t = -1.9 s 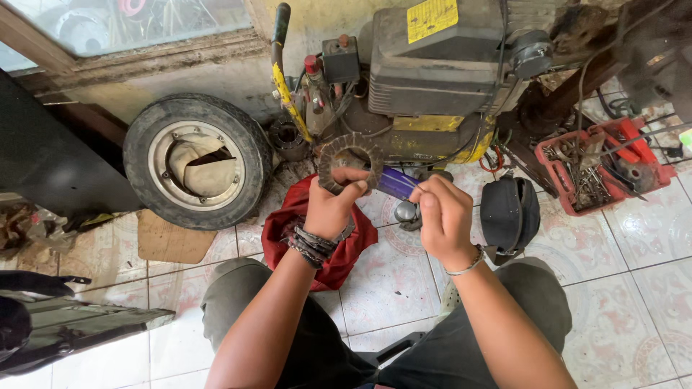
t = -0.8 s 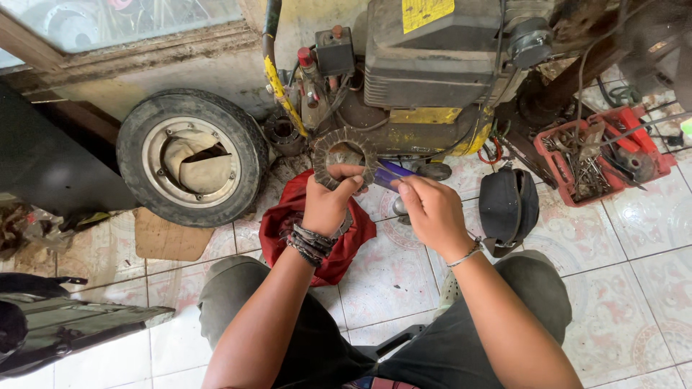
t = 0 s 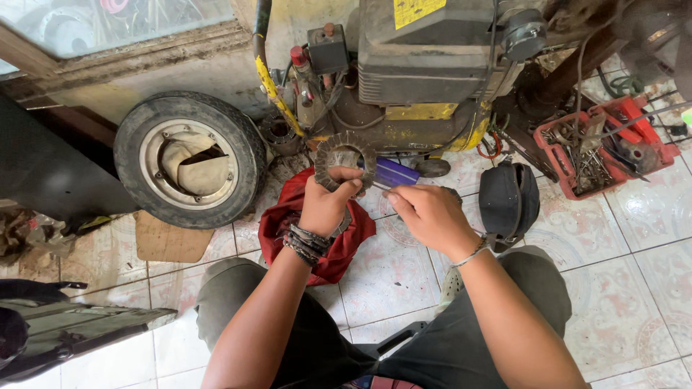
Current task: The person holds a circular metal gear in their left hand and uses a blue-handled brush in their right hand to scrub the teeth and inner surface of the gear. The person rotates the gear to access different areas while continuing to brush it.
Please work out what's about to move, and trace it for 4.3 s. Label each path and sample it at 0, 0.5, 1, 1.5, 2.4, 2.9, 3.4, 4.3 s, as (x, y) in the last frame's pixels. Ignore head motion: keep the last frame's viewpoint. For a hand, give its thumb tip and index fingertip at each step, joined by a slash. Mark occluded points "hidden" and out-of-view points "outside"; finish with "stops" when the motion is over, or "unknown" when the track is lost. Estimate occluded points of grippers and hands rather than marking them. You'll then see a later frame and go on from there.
thin metal hacksaw blade: (383, 188) (390, 187) (408, 161) (382, 192) (389, 179) (392, 186) (391, 187) (409, 174)
left hand: (356, 180)/(361, 172) (362, 183)/(366, 175) (363, 188)/(368, 179) (357, 182)/(362, 173) (357, 180)/(359, 171) (361, 188)/(365, 179) (361, 191)/(368, 182) (366, 189)/(372, 182)
right hand: (395, 197)/(390, 201) (404, 191)/(394, 194) (420, 170)/(405, 172) (389, 195)/(382, 192) (398, 188)/(387, 191) (400, 188)/(400, 191) (404, 188)/(403, 189) (402, 186)/(391, 184)

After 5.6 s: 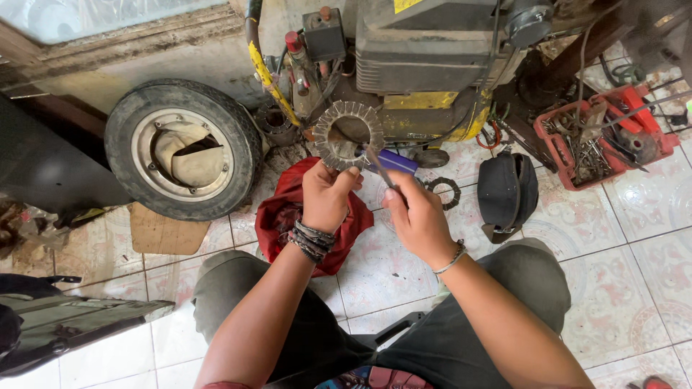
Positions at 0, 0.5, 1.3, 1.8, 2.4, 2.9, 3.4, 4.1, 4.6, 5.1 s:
thin metal hacksaw blade: (384, 176) (367, 175) (359, 176) stops
right hand: (394, 189)/(382, 178) (386, 200)/(371, 179) (388, 202)/(362, 182) stops

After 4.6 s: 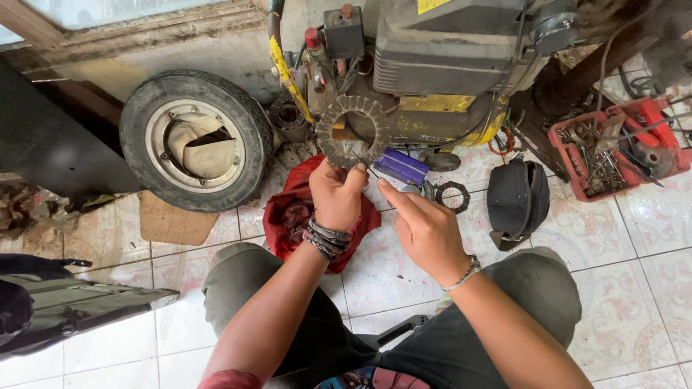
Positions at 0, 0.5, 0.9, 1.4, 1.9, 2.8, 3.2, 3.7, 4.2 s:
toothed metal ring (clutch plate): (353, 132) (359, 136) (361, 136) (358, 133) (359, 134) (357, 137) (365, 138) stops
left hand: (357, 165)/(359, 167) (363, 167)/(364, 170) (365, 168)/(366, 171) (362, 167)/(363, 168) (361, 167)/(364, 171) (362, 169)/(365, 174) stops

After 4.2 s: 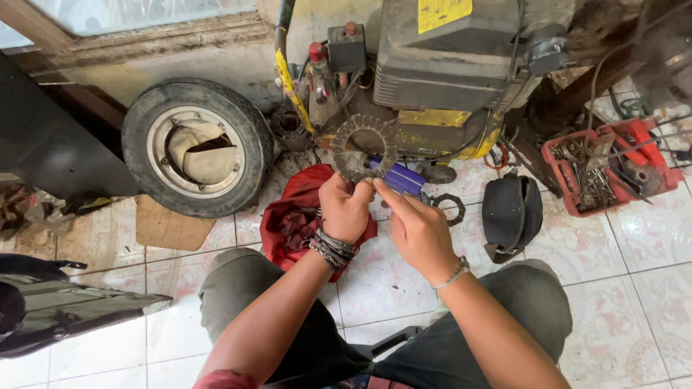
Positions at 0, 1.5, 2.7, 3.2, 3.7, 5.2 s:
toothed metal ring (clutch plate): (364, 148) (360, 145) (376, 142) (398, 162) (363, 138) (371, 149)
thin metal hacksaw blade: (372, 176) (375, 179) (403, 158) (436, 175) (385, 169) (373, 174)
left hand: (364, 180)/(368, 184) (363, 178)/(365, 183) (367, 172)/(368, 180) (384, 184)/(386, 200) (355, 162)/(368, 174) (364, 170)/(375, 190)
right hand: (400, 206)/(375, 183) (401, 208)/(377, 188) (426, 190)/(411, 166) (427, 179)/(447, 149) (412, 204)/(391, 177) (400, 207)/(376, 180)

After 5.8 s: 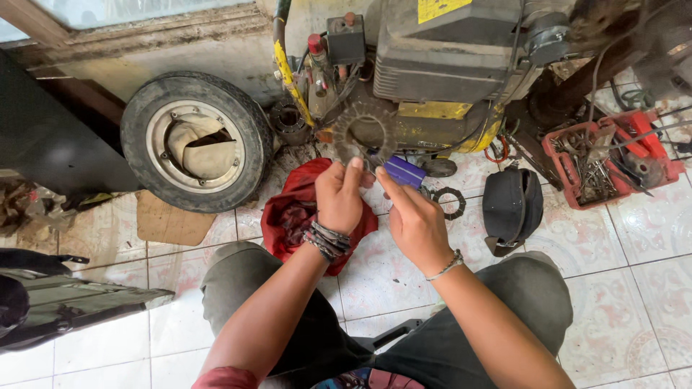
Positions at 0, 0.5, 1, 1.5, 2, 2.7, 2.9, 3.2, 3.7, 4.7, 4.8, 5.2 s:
toothed metal ring (clutch plate): (364, 136) (359, 136) (358, 126) (393, 175) (340, 142) (342, 142) (331, 137) (335, 139) (343, 140) (368, 153) stops
thin metal hacksaw blade: (374, 164) (373, 164) (425, 171) (431, 159) (389, 153) (386, 162) (382, 167) (387, 162) (406, 170) (407, 179) stops
left hand: (355, 158)/(369, 179) (351, 158)/(363, 178) (357, 156)/(371, 169) (404, 192)/(414, 198) (355, 156)/(366, 151) (356, 156)/(366, 152) (346, 152)/(356, 147) (350, 153)/(359, 150) (348, 160)/(355, 160) (369, 173)/(377, 180) stops
right hand: (399, 198)/(378, 173) (399, 199)/(376, 174) (418, 181)/(429, 146) (420, 173)/(433, 133) (417, 194)/(399, 165) (417, 200)/(393, 171) (415, 204)/(389, 175) (417, 201)/(393, 172) (431, 187)/(414, 168) (425, 178)/(418, 184) stops

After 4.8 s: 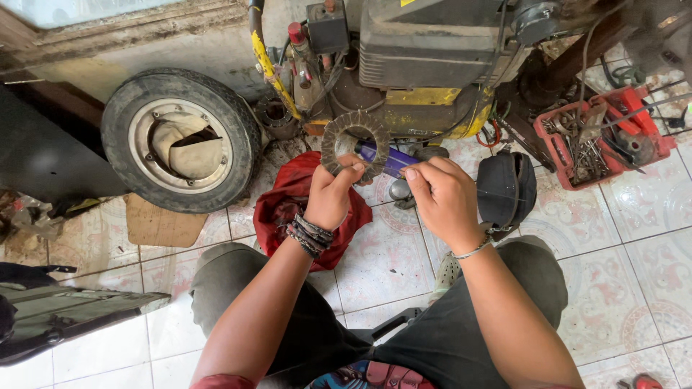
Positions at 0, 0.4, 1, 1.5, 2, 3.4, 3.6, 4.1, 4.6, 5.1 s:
toothed metal ring (clutch plate): (355, 146) (352, 146) (348, 143) (356, 148) (357, 151) (323, 133) (324, 135) (325, 138) (327, 139) (332, 142)
thin metal hacksaw blade: (394, 170) (395, 172) (394, 170) (390, 172) (389, 173) (381, 162) (377, 162) stops
left hand: (359, 166)/(367, 175) (354, 166)/(362, 173) (341, 158)/(358, 169) (345, 165)/(361, 176) (337, 152)/(359, 166) (336, 149)/(346, 148) (335, 147)/(344, 145) (339, 150)/(349, 151) (338, 153)/(348, 154) (342, 155)/(354, 160)
right hand: (412, 168)/(405, 176) (412, 169)/(407, 176) (410, 169)/(407, 176) (403, 170)/(400, 179) (403, 172)/(401, 181) (397, 185)/(386, 164) (393, 186)/(383, 165) (391, 186)/(381, 163) stops

